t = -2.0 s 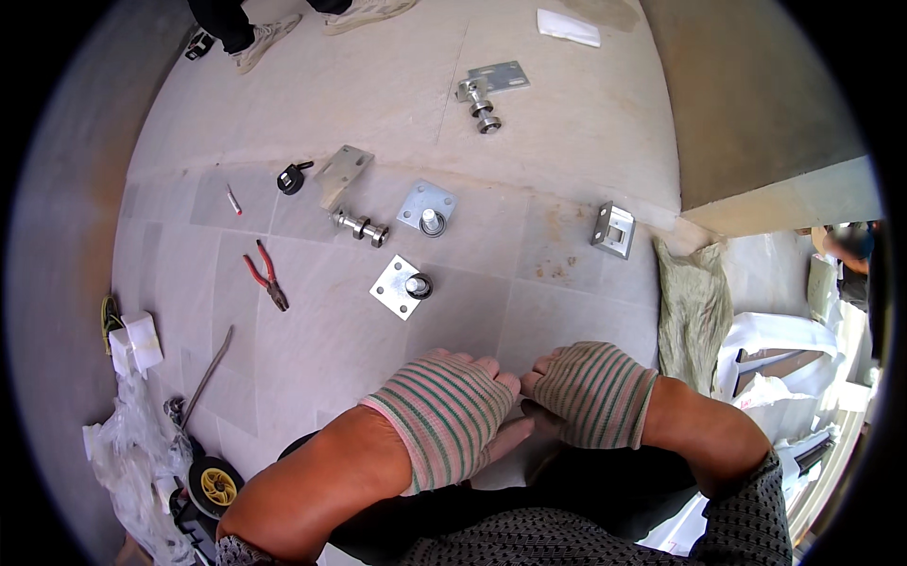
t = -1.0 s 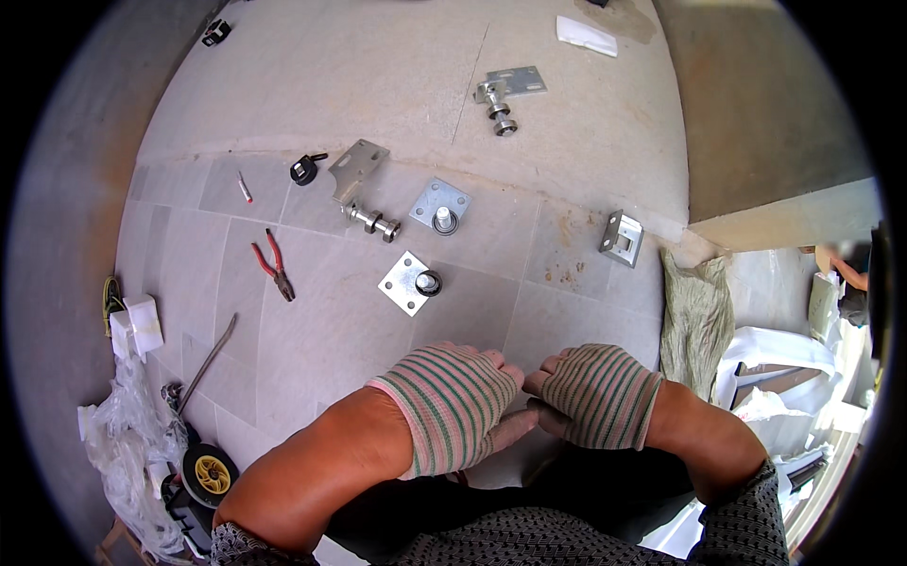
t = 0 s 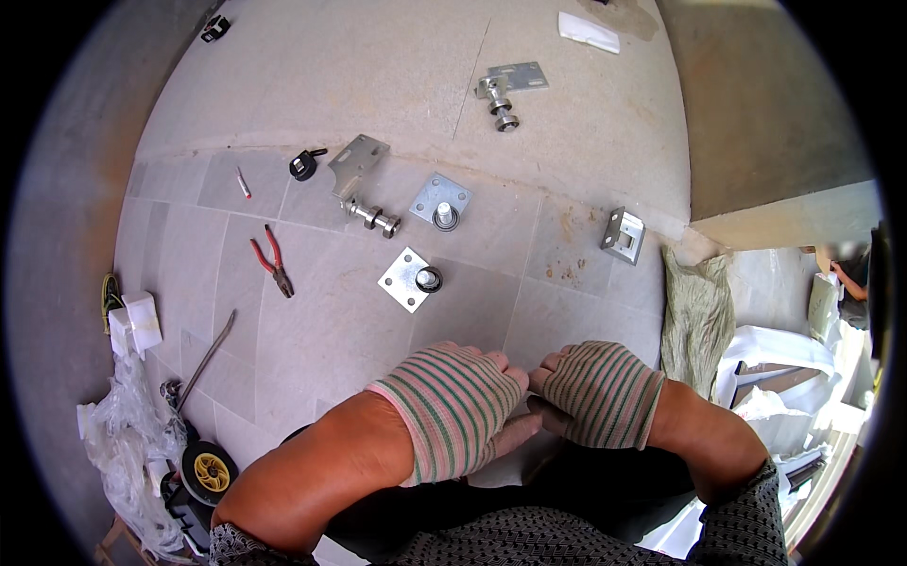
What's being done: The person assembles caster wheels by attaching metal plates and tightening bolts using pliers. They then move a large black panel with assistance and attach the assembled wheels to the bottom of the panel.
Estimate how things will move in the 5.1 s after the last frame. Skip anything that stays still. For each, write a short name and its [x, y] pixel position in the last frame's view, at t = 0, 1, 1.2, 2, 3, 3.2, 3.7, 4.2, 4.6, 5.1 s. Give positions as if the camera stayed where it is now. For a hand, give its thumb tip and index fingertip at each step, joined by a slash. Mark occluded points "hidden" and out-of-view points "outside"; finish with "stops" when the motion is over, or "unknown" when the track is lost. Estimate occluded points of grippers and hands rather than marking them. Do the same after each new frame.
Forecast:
left hand: [530, 422]/[492, 397] [525, 424]/[485, 397] [528, 424]/[485, 399] [522, 417]/[478, 395] [530, 439]/[493, 431] [535, 450]/[494, 451] [450, 555]/[443, 545] [221, 495]/[243, 516] [178, 464]/[194, 488] [54, 265]/[68, 317]
right hand: [542, 408]/[550, 391] [531, 403]/[544, 392] [532, 400]/[545, 386] [529, 397]/[538, 380] [530, 407]/[538, 405] [533, 417]/[539, 420] outside/[554, 558] outside [816, 492]/[785, 501] unknown

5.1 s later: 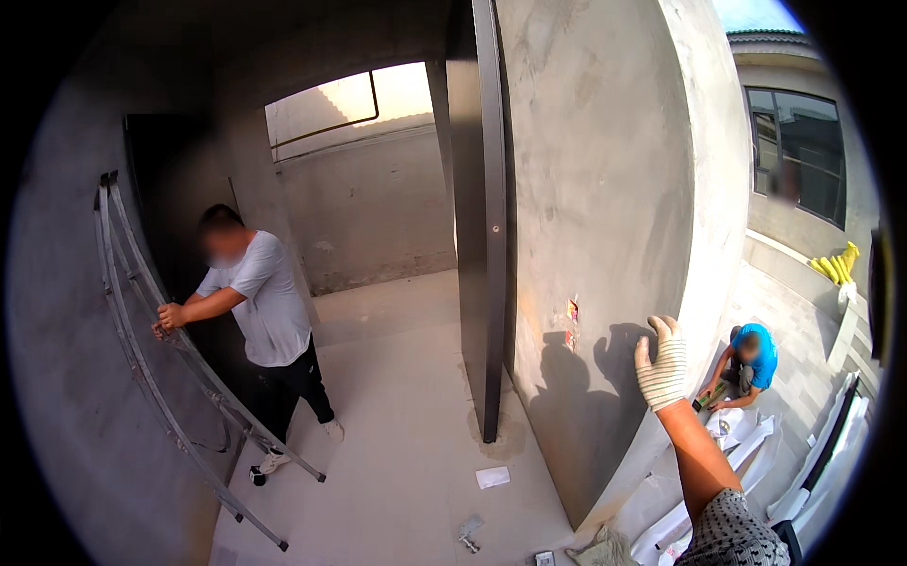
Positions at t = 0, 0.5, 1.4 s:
right hand: [648, 340]/[656, 317] [683, 213]/[711, 190] [687, 221]/[710, 191]

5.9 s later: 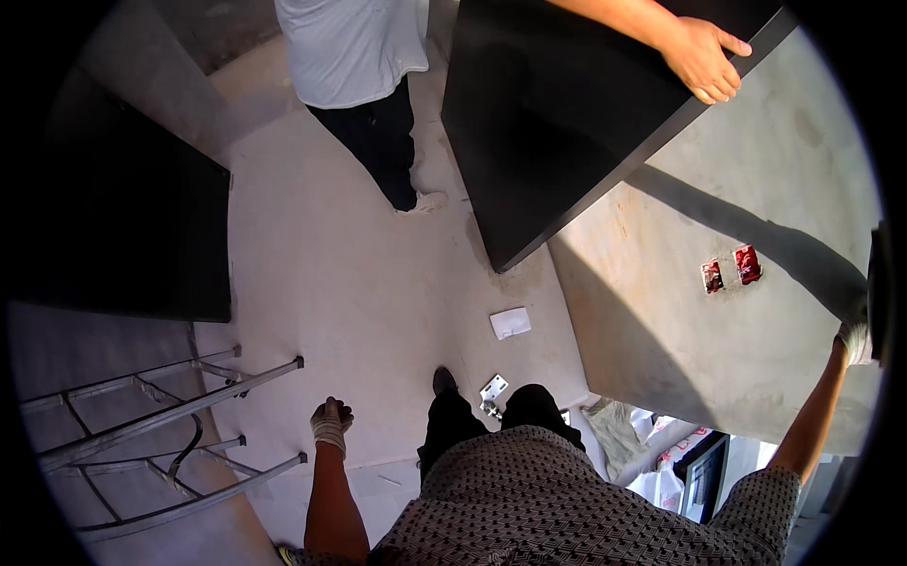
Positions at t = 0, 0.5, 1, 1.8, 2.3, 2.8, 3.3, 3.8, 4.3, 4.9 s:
large black door panel: [567, 106] [567, 106] [567, 106] [667, 93] [630, 43] outside [413, 58] [393, 16] outside outside
left hand: [328, 395]/[337, 402] [369, 391]/[374, 400] [344, 252]/[349, 262] [267, 275]/[273, 285] [274, 240]/[278, 251] [269, 244]/[273, 255] [253, 265]/[259, 277] [253, 271]/[258, 286] [254, 262]/[259, 279] [299, 227]/[302, 238]

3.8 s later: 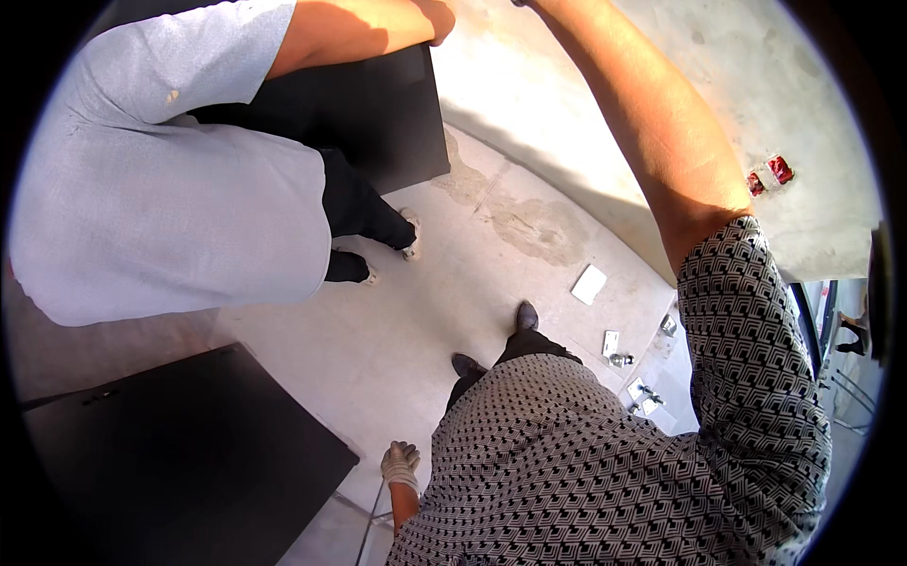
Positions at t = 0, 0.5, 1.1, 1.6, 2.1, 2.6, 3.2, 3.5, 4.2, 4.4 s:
large black door panel: [347, 106] [170, 91] stops
left hand: [391, 437]/[401, 442] [384, 431]/[395, 436] [395, 370]/[402, 375] [382, 371]/[385, 379] [390, 241]/[389, 252] [430, 281]/[427, 291] [437, 321]/[437, 332] [406, 341]/[411, 351] [382, 305]/[383, 316] [367, 323]/[368, 330]
right hand: outside [562, 266]/[565, 273] [587, 278]/[582, 283] [589, 331]/[583, 334] [557, 354]/[553, 355] [564, 383]/[560, 386] [608, 228]/[600, 234] [552, 265]/[550, 274] [537, 286]/[533, 292] [532, 291]/[528, 298]

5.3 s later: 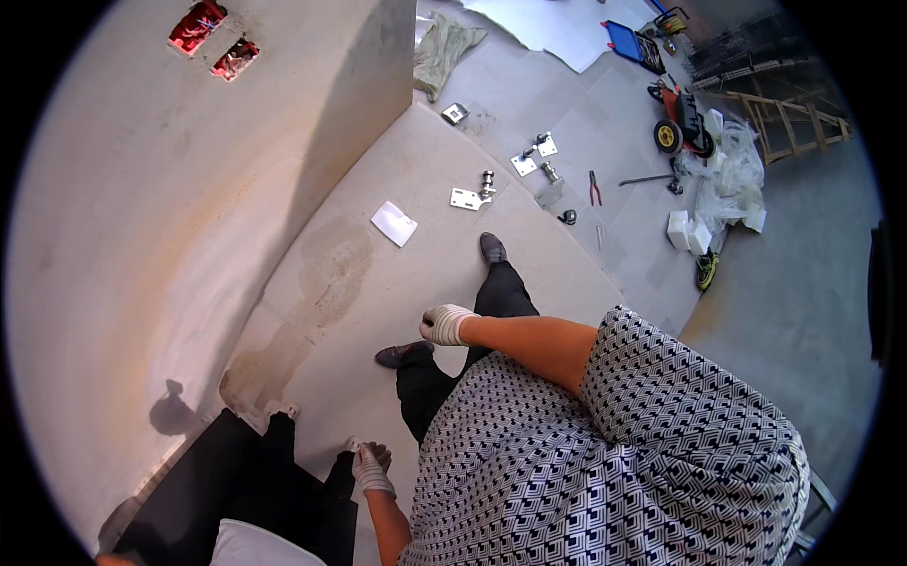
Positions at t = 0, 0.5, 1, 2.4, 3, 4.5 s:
square steel plate with pivot pin and bearing: [524, 163] [524, 163] [524, 163] [488, 199] [453, 300] [274, 373]
left hand: [359, 443]/[370, 444] [431, 376]/[429, 368] [452, 289]/[451, 295] [463, 294]/[460, 293] [469, 301]/[460, 293] [291, 392]/[296, 388]
right hand: [424, 326]/[429, 326] [570, 210]/[572, 215] [537, 192]/[543, 198] [502, 205]/[509, 200] [471, 309]/[471, 299] [272, 367]/[277, 362]

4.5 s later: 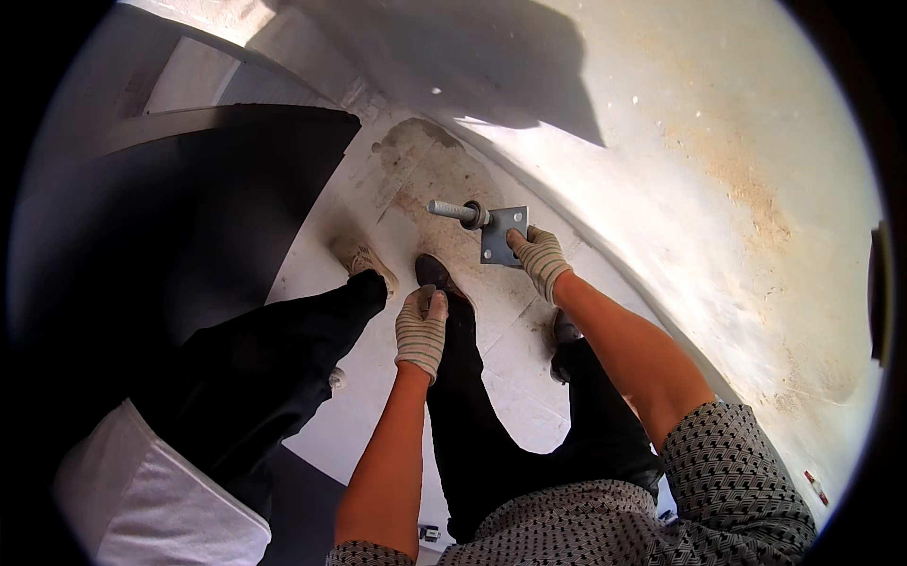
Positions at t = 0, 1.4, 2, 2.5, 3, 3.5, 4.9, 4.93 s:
square steel plate with pivot pin and bearing: [496, 232] [394, 121] [386, 120] stops
left hand: [440, 286]/[434, 281] [419, 163]/[413, 158] [434, 163]/[423, 159] [447, 168]/[435, 163] [451, 168]/[437, 165] [419, 162]/[410, 171] [390, 142]/[392, 143] [390, 142]/[393, 143]
right hand: [506, 226]/[505, 233] [400, 120]/[401, 128] [392, 120]/[388, 125] [395, 119]/[391, 124] [387, 118]/[381, 124] [386, 125]/[379, 129] [392, 114]/[386, 111] [392, 113]/[387, 111]

